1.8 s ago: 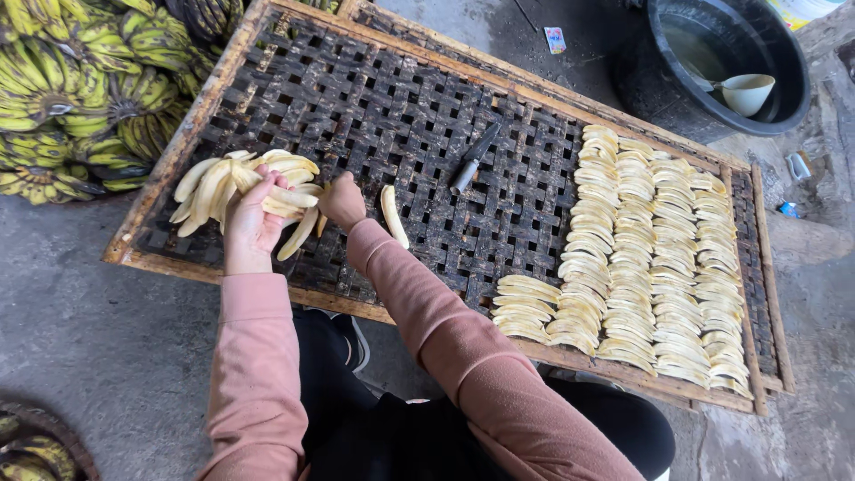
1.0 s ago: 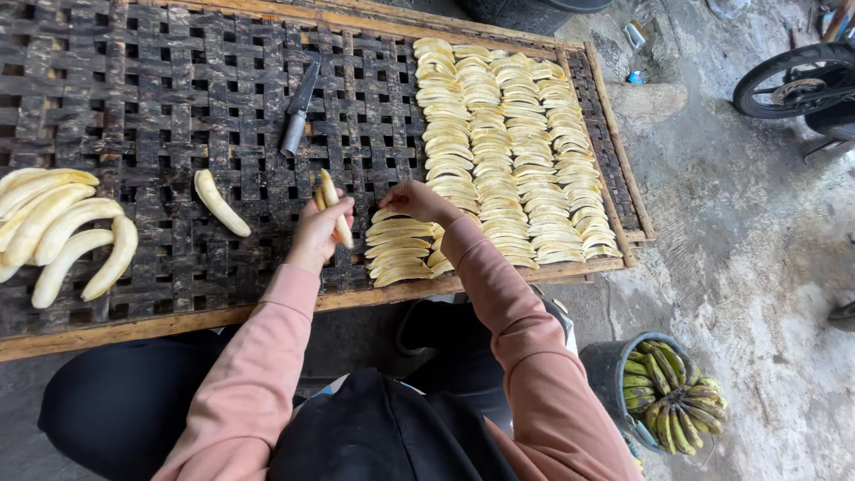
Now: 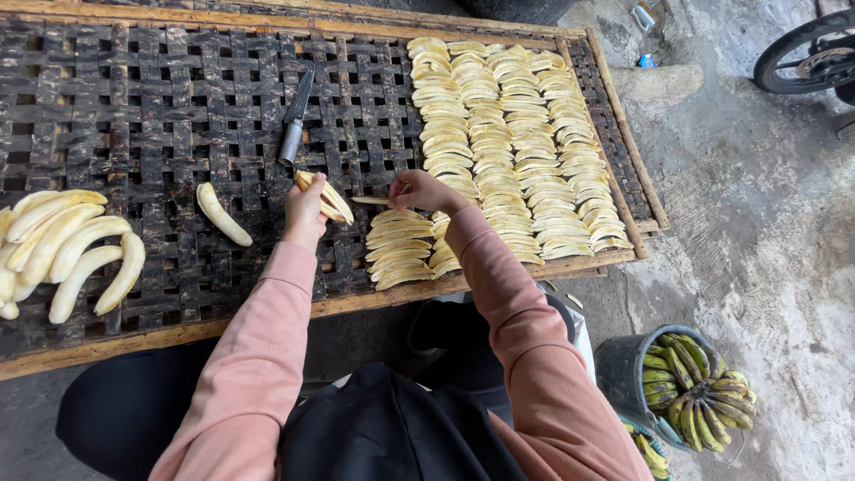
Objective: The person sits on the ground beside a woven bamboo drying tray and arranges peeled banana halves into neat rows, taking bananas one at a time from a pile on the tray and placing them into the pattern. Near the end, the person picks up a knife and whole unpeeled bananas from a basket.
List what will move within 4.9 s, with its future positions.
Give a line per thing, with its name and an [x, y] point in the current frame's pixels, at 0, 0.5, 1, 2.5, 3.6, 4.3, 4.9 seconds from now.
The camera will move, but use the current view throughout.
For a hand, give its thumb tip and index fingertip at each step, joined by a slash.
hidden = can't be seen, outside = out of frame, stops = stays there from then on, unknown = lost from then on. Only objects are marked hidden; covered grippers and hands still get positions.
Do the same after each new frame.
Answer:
handful of peeled banana slices: [326, 198] [357, 217] [359, 190] hidden hidden hidden hidden
curved peeled banana: [220, 216] [220, 216] [220, 216] [227, 215] [290, 178] [360, 130] [359, 153]
peeled banana half: [127, 274] [127, 274] [127, 274] [127, 274] [295, 156] [372, 151] [389, 177]
left hand: [322, 165]/[326, 171] [377, 205]/[363, 199] [356, 162]/[359, 162] [212, 196]/[210, 197] [291, 156]/[295, 154] [380, 144]/[368, 130] [373, 171]/[363, 159]
right hand: [389, 203]/[391, 196] [404, 201]/[399, 198] [376, 184]/[370, 175] [400, 172]/[384, 174] [308, 161]/[304, 153] [401, 157]/[396, 137] [398, 172]/[394, 168]

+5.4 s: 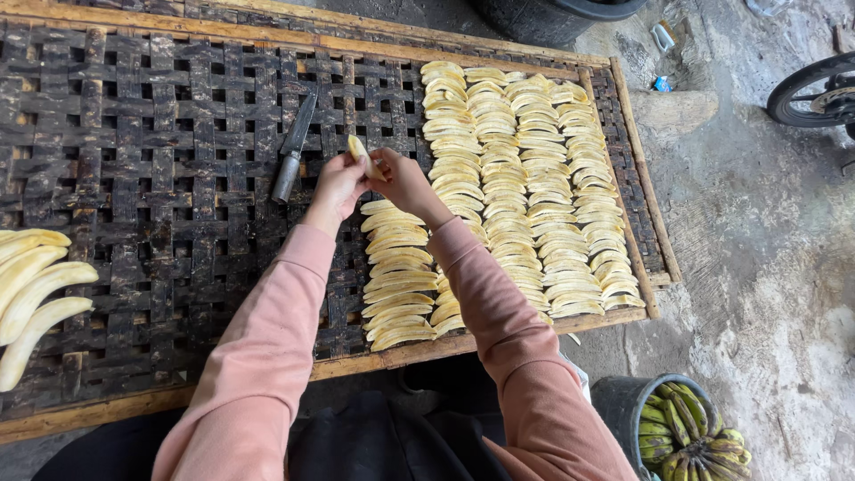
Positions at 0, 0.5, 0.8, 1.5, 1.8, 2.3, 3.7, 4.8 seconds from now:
curved peeled banana: [363, 158] [324, 149] [389, 154] hidden hidden hidden hidden hidden
sliced peeled banana: [37, 333] [37, 333] [37, 333] [37, 333] [37, 333] [80, 320] [355, 152] [353, 121]
left hand: [366, 147]/[372, 142] [332, 139]/[329, 129] [392, 148]/[393, 141] [206, 223]/[185, 199] [99, 318]/[8, 325] [136, 293]/[99, 298] [369, 152]/[363, 152] [358, 118]/[358, 109]
right hand: [367, 180]/[370, 154] [387, 184]/[386, 177] [404, 187]/[400, 183] [354, 193]/[350, 184] [127, 265]/[116, 225] [147, 275]/[132, 261] [390, 162]/[389, 143] [407, 162]/[405, 155]

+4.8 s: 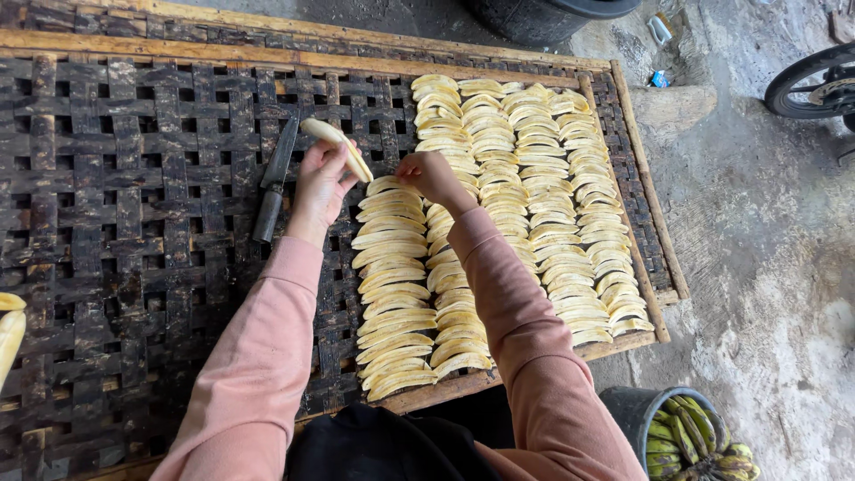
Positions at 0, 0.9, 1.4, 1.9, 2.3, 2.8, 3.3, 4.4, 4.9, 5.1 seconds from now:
sliced peeled banana: [339, 147] [356, 179] [334, 149] [391, 151] [384, 155] hidden hidden hidden hidden hidden
handful of peeled banana halves: hidden hidden hidden hidden hidden [68, 315] [72, 305] [218, 276] [197, 289] [200, 292]
short banana slice: hidden hidden hidden hidden hidden hidden [27, 290] [300, 159] [389, 79] [388, 80]
left hand: [345, 140]/[345, 130] [378, 193]/[354, 184] [354, 146]/[349, 159] [393, 149]/[393, 128] [316, 179]/[311, 155] [95, 339]/[31, 331] [88, 311]/[79, 313] [221, 275]/[228, 256] [201, 280]/[207, 270] [203, 282]/[211, 273]
right hand: [400, 178]/[397, 171] [403, 170]/[401, 161] [417, 173]/[413, 162] [403, 148]/[404, 141] [404, 147]/[401, 132] [59, 281]/[6, 254] [75, 283]/[53, 260] [313, 150]/[313, 152] [391, 66]/[407, 64] [393, 76]/[408, 73]

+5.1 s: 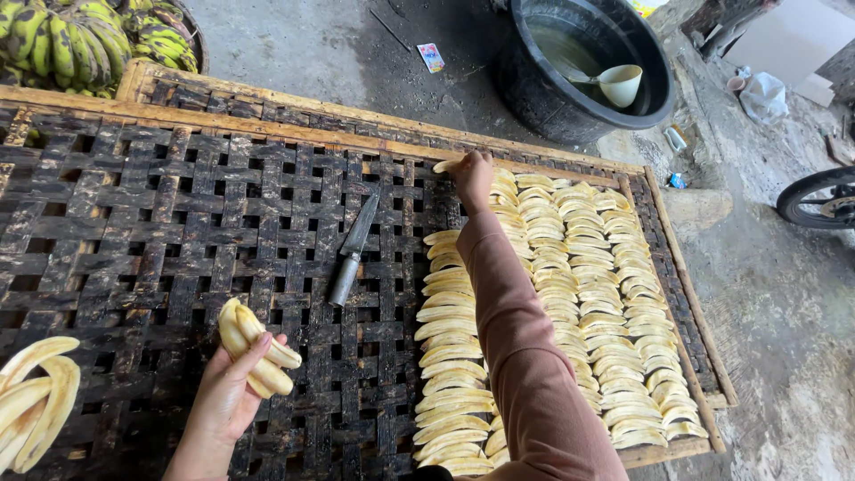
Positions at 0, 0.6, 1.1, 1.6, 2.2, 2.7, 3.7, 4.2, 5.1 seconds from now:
handful of peeled banana halves: [255, 347] [283, 354] [262, 349] [270, 351] [282, 353] [291, 356] [291, 343] [287, 352] [307, 354]
thin banana slice: hidden [331, 331] [437, 204] [447, 224] [453, 226] [453, 226] [453, 226] hidden hidden
thin banana slice: hidden [297, 351] [277, 344] [287, 343] [337, 314] [447, 208] [455, 214] [455, 214] hidden
long banana slice: hidden hidden hidden hidden hidden hidden [311, 336] [429, 202] [450, 205]
left hand: [261, 338]/[266, 329] [301, 346]/[302, 339] [280, 341]/[279, 330] [282, 343]/[282, 327] [292, 347]/[298, 330] [284, 345]/[300, 326] [299, 345]/[306, 335] [293, 356]/[299, 341] [312, 363]/[297, 324]
right hand: [450, 162]/[463, 161] [326, 347]/[313, 338] [448, 196]/[444, 193] [444, 213]/[447, 208] [343, 332]/[315, 296] [444, 204]/[441, 197] [340, 368]/[301, 323] [434, 198]/[429, 192] [329, 344]/[307, 306]

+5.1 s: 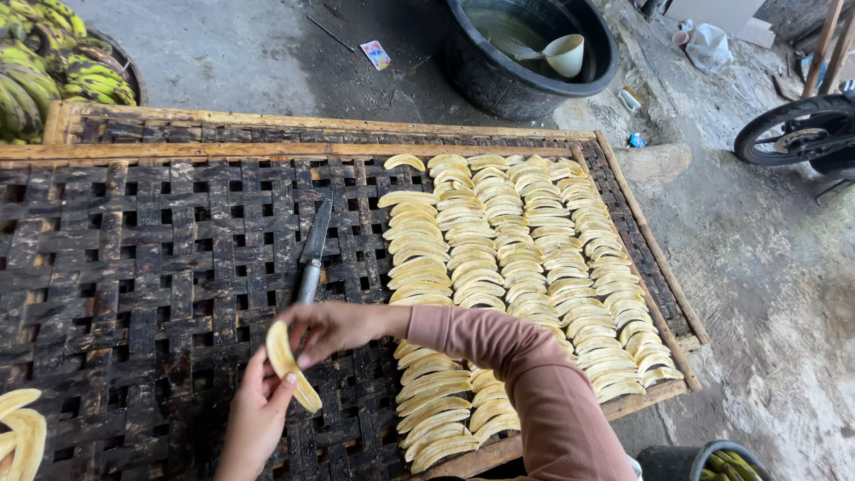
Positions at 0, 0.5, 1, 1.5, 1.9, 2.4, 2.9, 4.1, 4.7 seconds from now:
handful of peeled banana halves: [289, 366] [323, 273] [399, 187] [391, 188] hidden hidden hidden hidden hidden
bundle of peeled banana slices: hidden hidden hidden hidden hidden hidden [26, 458] [201, 362] [229, 375]
left hand: [294, 374]/[274, 339] [261, 367]/[226, 340] [244, 370]/[214, 346] [106, 409]/[86, 380] outside [88, 430]/[7, 434] [94, 456]/[6, 449] [194, 373]/[203, 341] [242, 352]/[238, 345]
right hand: [307, 353]/[280, 319] [351, 245]/[335, 240] [414, 176]/[410, 174] [398, 173]/[395, 162] [113, 348]/[66, 342] [66, 403]/[53, 386] [20, 417]/[10, 409] [329, 225]/[318, 212] [155, 341]/[127, 326]

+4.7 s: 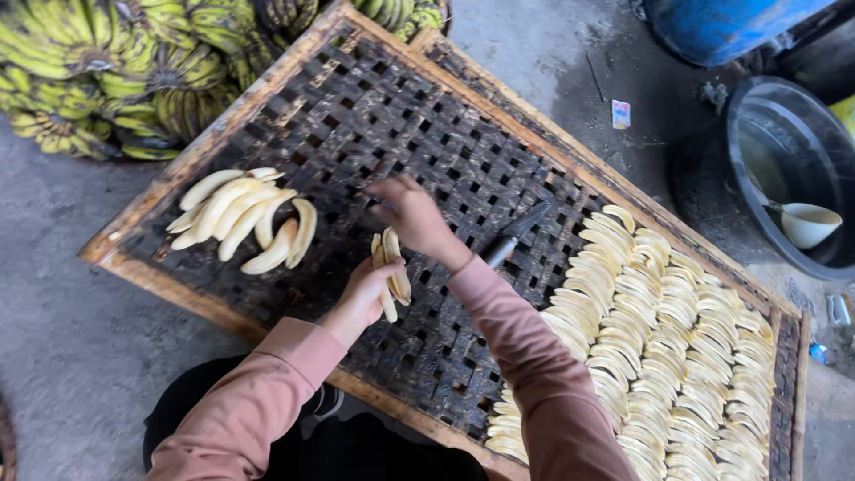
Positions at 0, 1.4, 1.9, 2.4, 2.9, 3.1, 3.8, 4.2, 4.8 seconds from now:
knife with gray handle: [517, 234] [517, 234] [517, 234] [517, 234] [522, 220] [476, 199] [408, 131] stops
bundle of peeled banana slices: [390, 271] [359, 285] [359, 285] [359, 285] [359, 285] [359, 285] [364, 262] [377, 300] [391, 324]
pale banana slice: hidden [372, 278] [372, 278] [372, 278] [372, 278] [372, 278] [409, 271] [496, 354] [460, 356]
left hand: [399, 262]/[398, 256] [337, 236]/[342, 231] [301, 232]/[305, 216] [299, 237]/[304, 224] [272, 174]/[261, 159] [348, 245]/[321, 229] [362, 249]/[342, 224] [403, 266]/[406, 249] [421, 276]/[409, 262]
right hand: [376, 213]/[370, 191] [488, 206]/[477, 201] [595, 216]/[597, 210] [613, 227]/[623, 227] [487, 237]/[516, 230] [446, 203]/[466, 201] [401, 253]/[399, 242] [496, 316]/[487, 304] [462, 339]/[458, 333]

